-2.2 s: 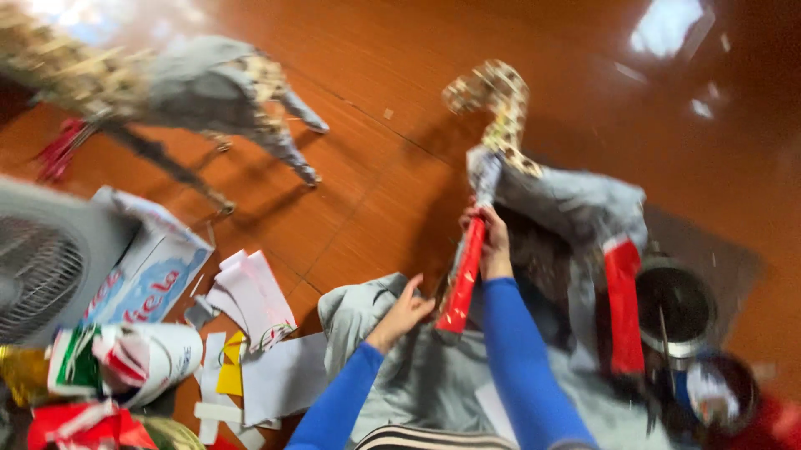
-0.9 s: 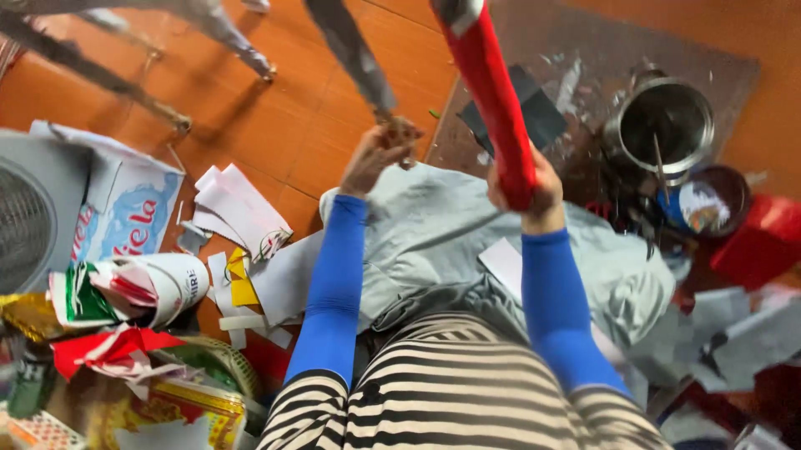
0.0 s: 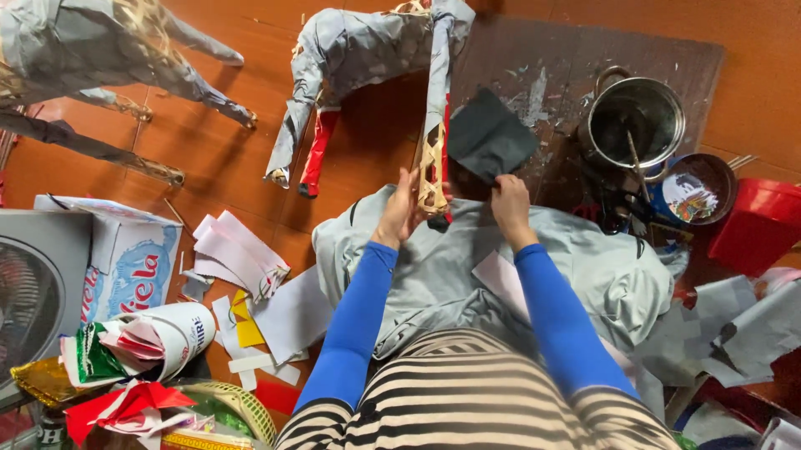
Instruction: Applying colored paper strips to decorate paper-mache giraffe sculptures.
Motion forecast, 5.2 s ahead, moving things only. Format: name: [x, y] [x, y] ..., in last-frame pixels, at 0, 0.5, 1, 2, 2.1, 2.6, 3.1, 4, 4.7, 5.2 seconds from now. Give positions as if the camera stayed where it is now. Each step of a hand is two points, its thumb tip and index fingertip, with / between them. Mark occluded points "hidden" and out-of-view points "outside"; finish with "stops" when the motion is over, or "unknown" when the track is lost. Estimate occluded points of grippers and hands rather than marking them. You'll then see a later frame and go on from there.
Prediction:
small paper-mache giraffe with red legs: [382, 53] [361, 61] [361, 61] [361, 61] [361, 61] [361, 61] [361, 61] [361, 61] [356, 67] [355, 64]
black paper sheet: [491, 135] [479, 214] [470, 216] [433, 189] [423, 191] [419, 192] [419, 189] [439, 204] stops
left hand: [410, 174]/[436, 176] [455, 219]/[462, 210] [447, 230]/[442, 207] [412, 203]/[431, 196] [425, 205]/[431, 197] [423, 198]/[430, 189] [424, 191]/[423, 181] [441, 181]/[417, 157] [448, 183]/[436, 161] [448, 178]/[432, 165]
right hand: [495, 192]/[497, 177] [505, 241]/[501, 231] [516, 229]/[503, 225] [450, 190]/[453, 183] [446, 185]/[451, 181] [439, 187]/[446, 186] [439, 185]/[446, 184] [437, 178]/[441, 188] [480, 216]/[473, 213] [458, 176]/[441, 171]

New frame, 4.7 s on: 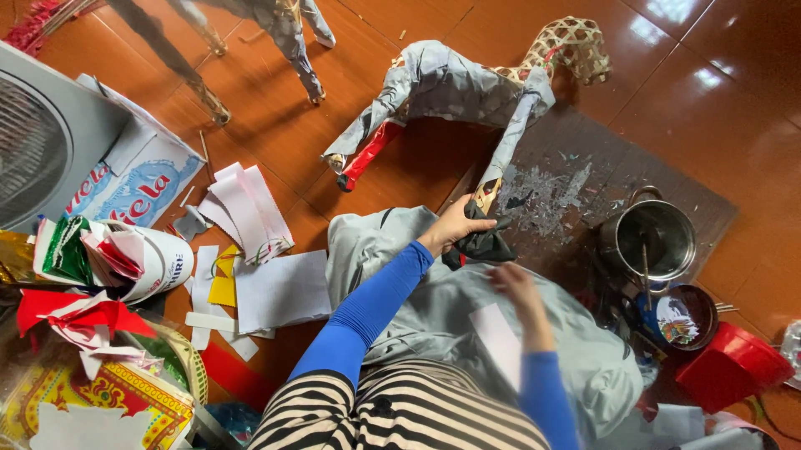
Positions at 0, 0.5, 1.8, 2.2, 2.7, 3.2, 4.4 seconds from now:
small paper-mache giraffe with red legs: [466, 90] [465, 87] [476, 114] [457, 75] [454, 84] [473, 83] [475, 76]
black paper sheet: [483, 238] [478, 235] [472, 240] [468, 226] [467, 230] [466, 233] [481, 232]
red paper strip with white back: [498, 340] [498, 340] [498, 340] [498, 340] [498, 336] [593, 256] [611, 236]
left hand: [495, 223]/[488, 200] [497, 218]/[482, 202] [500, 226]/[495, 215] [485, 220]/[483, 208] [487, 222]/[484, 209] [486, 226]/[483, 212] [505, 221]/[499, 207]
right hand: [502, 265]/[494, 261] [505, 221]/[489, 210] [515, 310]/[526, 320] [491, 350]/[500, 343] [509, 335]/[507, 335] [606, 245]/[600, 246] [630, 207]/[622, 192]

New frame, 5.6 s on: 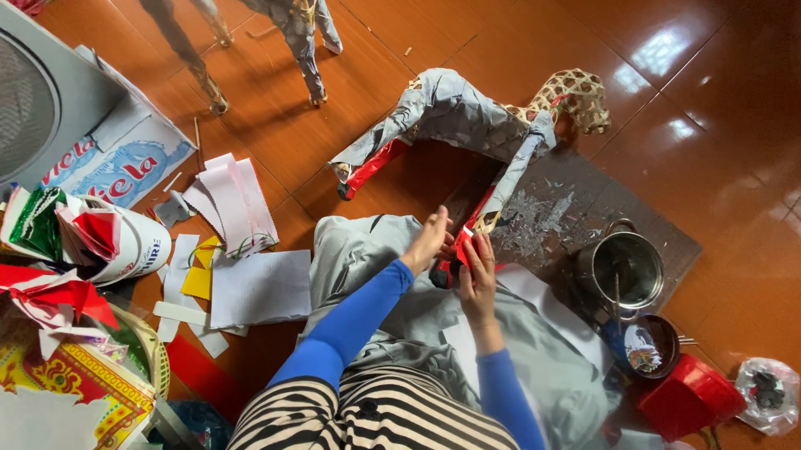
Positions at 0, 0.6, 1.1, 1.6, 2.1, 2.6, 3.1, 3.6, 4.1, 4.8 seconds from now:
small paper-mache giraffe with red legs: [473, 115] [473, 115] [473, 115] [473, 115] [473, 115] [482, 126] [484, 124] [481, 117] [484, 122] [500, 143]
red paper strip with white back: [494, 265] [483, 264] [505, 277] [511, 277] [501, 274] [514, 275] [475, 255] [518, 141] [516, 260] [520, 280]
left hand: [446, 210]/[454, 226] [460, 241]/[458, 247] [455, 245]/[459, 255] [457, 250]/[461, 242] [485, 272]/[480, 250] [477, 269]/[470, 245] [469, 266]/[456, 228] [554, 203]/[577, 183] [496, 258]/[480, 231] [491, 282]/[492, 236]
right hand: [463, 265]/[466, 240] [496, 289]/[464, 295] [507, 280]/[507, 272] [504, 273]/[500, 268] [495, 274]/[488, 270] [477, 241]/[464, 242] [479, 239]/[473, 236] [475, 252]/[493, 243] [496, 255]/[488, 255] [490, 233]/[478, 239]

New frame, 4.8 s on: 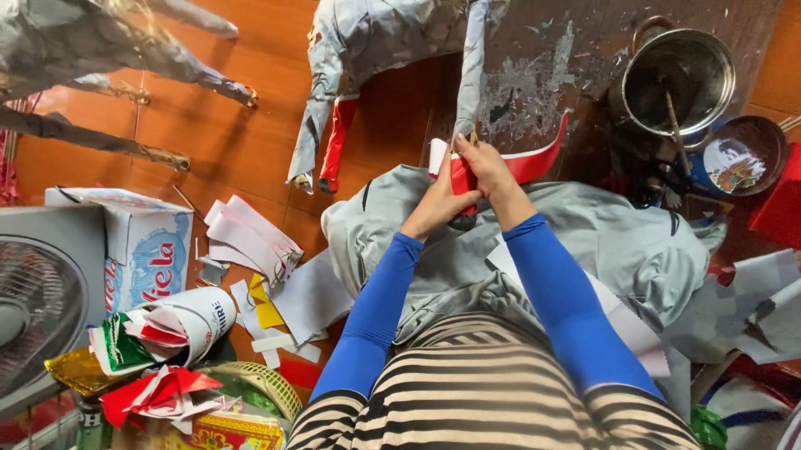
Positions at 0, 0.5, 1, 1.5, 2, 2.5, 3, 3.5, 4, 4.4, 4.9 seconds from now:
small paper-mache giraffe with red legs: [407, 31] [402, 25] [401, 34] [388, 31] [394, 27] [390, 34] [378, 30] [363, 55] [357, 57] [361, 59] [377, 38]
red paper strip with white back: [513, 165] [408, 112] [487, 131] [454, 125] [448, 153] [451, 54] [472, 119] [438, 162] [427, 133] [469, 113] [446, 166]
left hand: [479, 191]/[457, 141] [419, 101]/[380, 66] [446, 135]/[436, 115] [460, 160]/[447, 149] [475, 176]/[438, 128] [482, 95]/[472, 37] [465, 140]/[448, 122] [464, 174]/[429, 120] [448, 91]/[423, 42] [464, 125]/[437, 102] [466, 140]/[449, 93]
right hand: [458, 135]/[452, 148] [454, 143]/[461, 133] [482, 146]/[473, 150] [473, 140]/[465, 144] [460, 119]/[447, 128] [461, 130]/[470, 121] [479, 136]/[469, 154] [445, 109]/[432, 121] [452, 119]/[460, 99] [475, 116]/[468, 119] [452, 89]/[447, 101]

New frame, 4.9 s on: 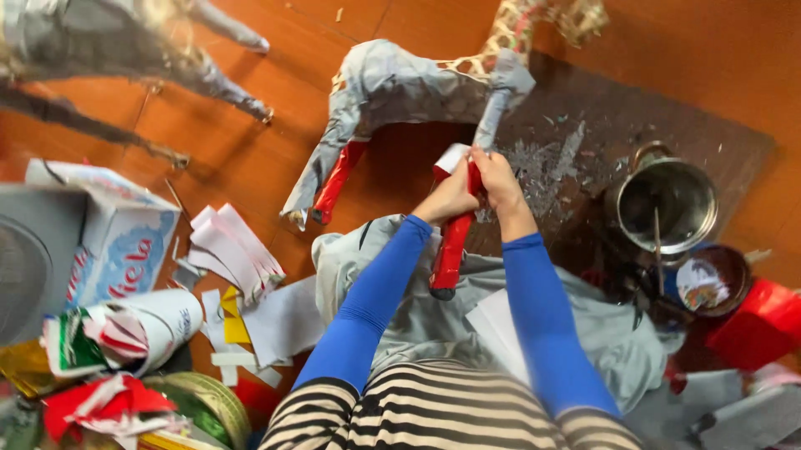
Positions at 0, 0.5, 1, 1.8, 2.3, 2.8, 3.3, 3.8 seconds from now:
small paper-mache giraffe with red legs: [423, 90] [499, 107] [483, 138] [466, 132] [460, 122] [469, 121] [456, 101] [424, 126]
red paper strip with white back: [458, 212] [470, 208] [461, 212] [467, 214] [464, 213] [467, 211] [461, 213] [463, 238]
thin glue brush: [658, 244] [658, 244] [628, 228] [505, 187] [637, 248] [655, 260] stops
left hand: [482, 194]/[475, 150] [486, 150]/[460, 104] [498, 142]/[498, 134] [482, 159]/[493, 124] [496, 148]/[499, 117] [493, 126]/[504, 116] [493, 162]/[477, 137] [435, 226]/[420, 197]
right hand: [476, 147]/[469, 156] [530, 172]/[541, 158] [639, 280]/[644, 264] [530, 227]/[526, 208] [643, 249]/[633, 237] [500, 167]/[496, 173] [506, 167]/[503, 168] [491, 158]/[479, 148]

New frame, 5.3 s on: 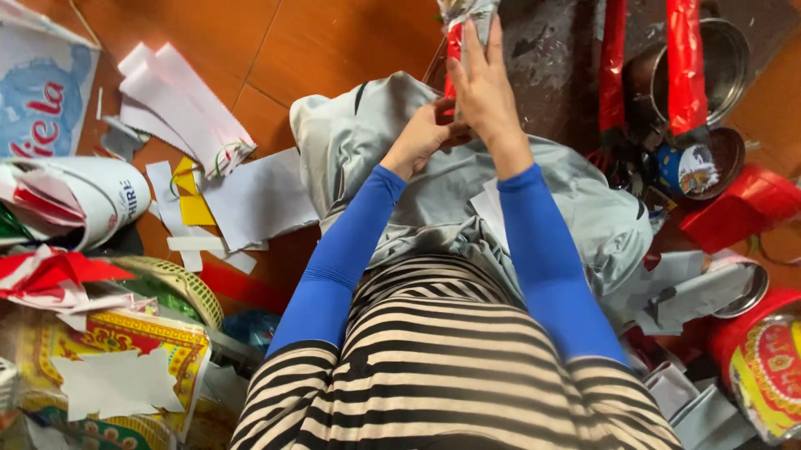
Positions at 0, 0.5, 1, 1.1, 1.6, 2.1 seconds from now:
small paper-mache giraffe with red legs: [482, 19] outside stops
stack of white paper sheets: [257, 199] [257, 199] [236, 194] [238, 200] [179, 215] [352, 176]
left hand: [467, 125]/[466, 105] [219, 139]/[224, 147] [226, 221]/[202, 247] [228, 222]/[213, 241] [162, 240]/[152, 223] [313, 194]/[313, 175]
right hand: [454, 60]/[471, 23] [524, 113]/[525, 123] [483, 118]/[488, 118] [472, 128]/[478, 128] [430, 174]/[431, 178] [381, 170]/[388, 140]

